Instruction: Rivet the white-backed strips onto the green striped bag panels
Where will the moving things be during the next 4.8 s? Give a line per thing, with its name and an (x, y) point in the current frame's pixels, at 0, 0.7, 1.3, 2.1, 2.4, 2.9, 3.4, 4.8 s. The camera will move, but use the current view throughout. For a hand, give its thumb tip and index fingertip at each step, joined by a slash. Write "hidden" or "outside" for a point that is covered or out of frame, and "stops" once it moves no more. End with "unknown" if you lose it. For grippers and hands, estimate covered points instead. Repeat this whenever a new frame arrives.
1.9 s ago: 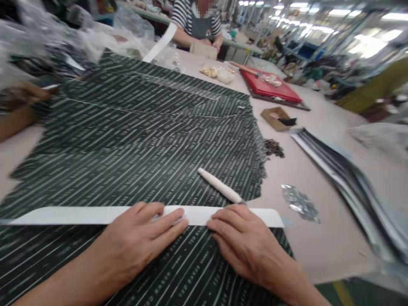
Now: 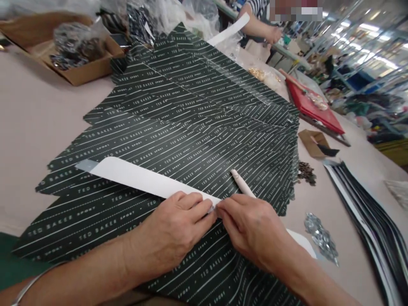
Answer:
wooden-handled setting tool: (244, 184) (244, 184) (244, 184) (243, 188) (294, 196) (250, 209) (258, 216) (215, 183)
green striped panel with white strip: (191, 259) (193, 261) (196, 258) (203, 262) (206, 260) (201, 258) (200, 253) (192, 262)
right hand: (223, 210)/(223, 223) (221, 205)/(219, 213) (224, 208)/(215, 214) (244, 195)/(242, 182) (296, 192)/(296, 181) (280, 185)/(271, 194) (280, 193)/(266, 202) (184, 172)/(184, 190)

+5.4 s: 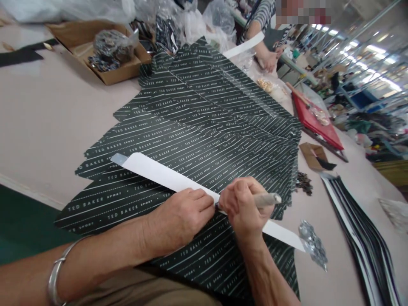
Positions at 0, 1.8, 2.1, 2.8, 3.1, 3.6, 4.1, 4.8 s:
wooden-handled setting tool: (255, 201) hidden hidden (312, 189) (309, 189) (314, 188) (333, 262) (277, 255)
green striped panel with white strip: (204, 248) outside (385, 234) hidden hidden hidden hidden hidden
green striped panel with white strip: (188, 157) (188, 157) (188, 157) (188, 157) (204, 169) (204, 174) (197, 227) (200, 265)
small dark metal rivet: hidden hidden hidden hidden hidden hidden (290, 237) (244, 238)
right hand: (250, 178)/(240, 190) outside (389, 243)/(398, 245) (300, 188)/(299, 193) (296, 189)/(294, 193) (303, 189)/(300, 193) (301, 238)/(285, 232) (250, 239)/(243, 240)

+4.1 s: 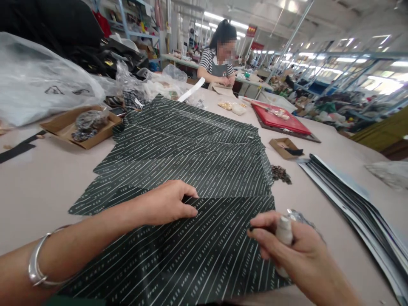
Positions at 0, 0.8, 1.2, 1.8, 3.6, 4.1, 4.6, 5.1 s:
wooden-handled setting tool: (284, 238) (243, 249) (242, 252) (238, 286) (320, 241) (334, 249) (307, 251) (215, 215)
green striped panel with white strip: (182, 251) (189, 288) (194, 287) (201, 292) hidden hidden (190, 266) (189, 270)
small dark metal rivet: (251, 229) (214, 243) (215, 238) hidden hidden hidden hidden hidden
small silver washer: hidden hidden hidden hidden hidden (307, 239) (273, 226) (200, 220)
left hand: (193, 210)/(191, 210) (206, 251)/(204, 248) (208, 246)/(209, 246) (204, 248)/(203, 257) unknown
right hand: (253, 226)/(251, 226) (218, 242)/(215, 246) (223, 243)/(219, 240) (225, 260)/(216, 260) (316, 243)/(306, 240) (315, 246)/(312, 251) (272, 225)/(276, 231) (206, 219)/(203, 227)

